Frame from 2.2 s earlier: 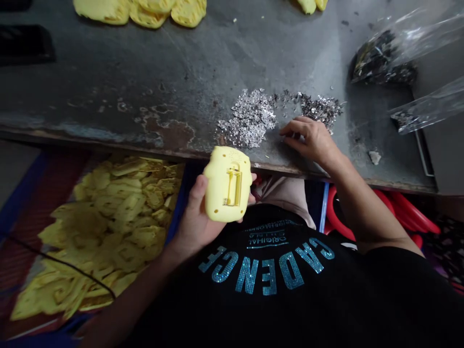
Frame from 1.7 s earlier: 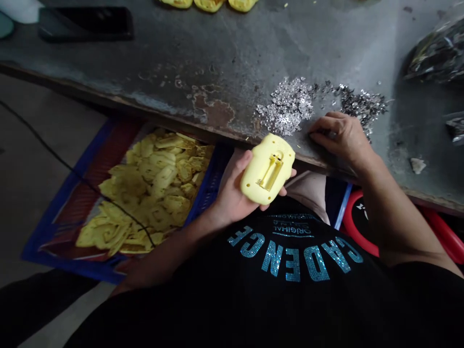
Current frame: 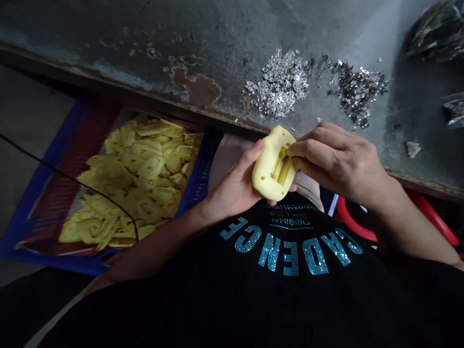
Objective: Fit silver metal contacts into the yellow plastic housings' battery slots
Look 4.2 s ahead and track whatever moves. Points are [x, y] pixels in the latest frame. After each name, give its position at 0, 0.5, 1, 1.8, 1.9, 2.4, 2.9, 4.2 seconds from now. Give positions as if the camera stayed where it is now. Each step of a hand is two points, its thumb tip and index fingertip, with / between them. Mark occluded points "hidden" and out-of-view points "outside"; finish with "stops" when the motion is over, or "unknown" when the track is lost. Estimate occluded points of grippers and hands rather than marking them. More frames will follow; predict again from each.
yellow plastic housing: [275, 164] [283, 162] [276, 158] [256, 142] [257, 142] [254, 145] [256, 145] [278, 165]
small silver metal contact: hidden hidden hidden hidden hidden hidden [295, 116] [292, 148]
left hand: [273, 136]/[294, 137] [282, 167]/[279, 141] [270, 165]/[264, 149] [245, 128]/[259, 126] [248, 129]/[259, 126] [245, 131]/[258, 128] [243, 131]/[260, 131] [273, 134]/[297, 144]
right hand: [292, 165]/[288, 164] [282, 163]/[285, 129] [287, 158]/[289, 127] [321, 117]/[316, 122] [319, 118]/[315, 122] [304, 112]/[299, 114] [300, 117]/[296, 118] [292, 148]/[291, 152]

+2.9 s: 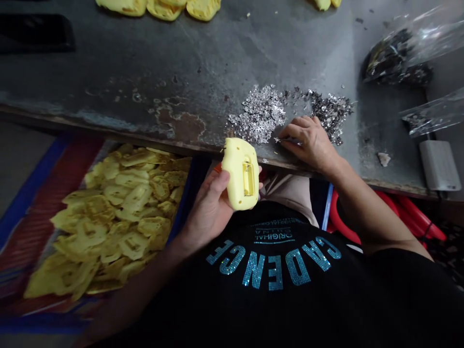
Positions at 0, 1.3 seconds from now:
yellow plastic housing: [241, 174] [263, 192]
small silver metal contact: [277, 139] [273, 179]
left hand: [227, 166]/[245, 158] [254, 169]/[279, 169]
right hand: [281, 140]/[278, 141] [272, 181]/[272, 182]

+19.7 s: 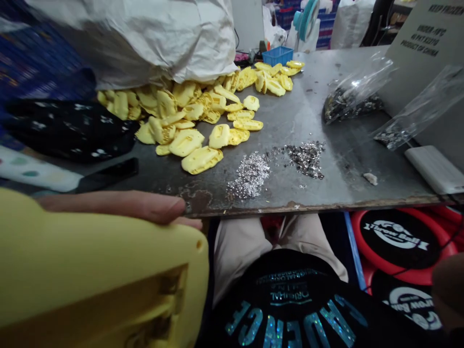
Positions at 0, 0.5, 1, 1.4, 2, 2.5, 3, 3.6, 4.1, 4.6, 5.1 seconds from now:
yellow plastic housing: hidden hidden [229, 225] [251, 230] [259, 228] [268, 234] [271, 232] [273, 233] [275, 234] [273, 233] [271, 236]
small silver metal contact: hidden hidden [301, 186] [296, 193] [286, 206] [276, 219] [280, 220] [282, 218] [280, 219] hidden hidden

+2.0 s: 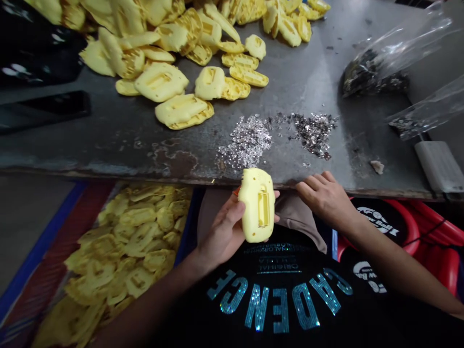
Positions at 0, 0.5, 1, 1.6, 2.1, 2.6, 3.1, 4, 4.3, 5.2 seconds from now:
yellow plastic housing: [257, 205] [267, 213] [271, 211] [274, 213] [276, 214] [272, 212] [270, 215] [256, 203] [241, 190] [261, 215]
small silver metal contact: [290, 184] [278, 198] [284, 199] [286, 197] [284, 198] hidden hidden hidden hidden hidden
left hand: [243, 198]/[263, 185] [250, 202]/[277, 189] [255, 197]/[282, 200] [258, 199]/[282, 198] [264, 201]/[283, 197] [261, 200]/[273, 191] [262, 211]/[269, 194] [248, 206]/[251, 201] [227, 186]/[244, 173] [241, 198]/[269, 197]
right hand: [301, 187]/[301, 195] [279, 200]/[281, 201] [286, 199]/[291, 203] [285, 199]/[290, 201] [282, 199]/[288, 200] [279, 200]/[278, 199] [271, 208]/[263, 182] [260, 200]/[253, 173] [284, 138]/[283, 135] [280, 200]/[279, 205]

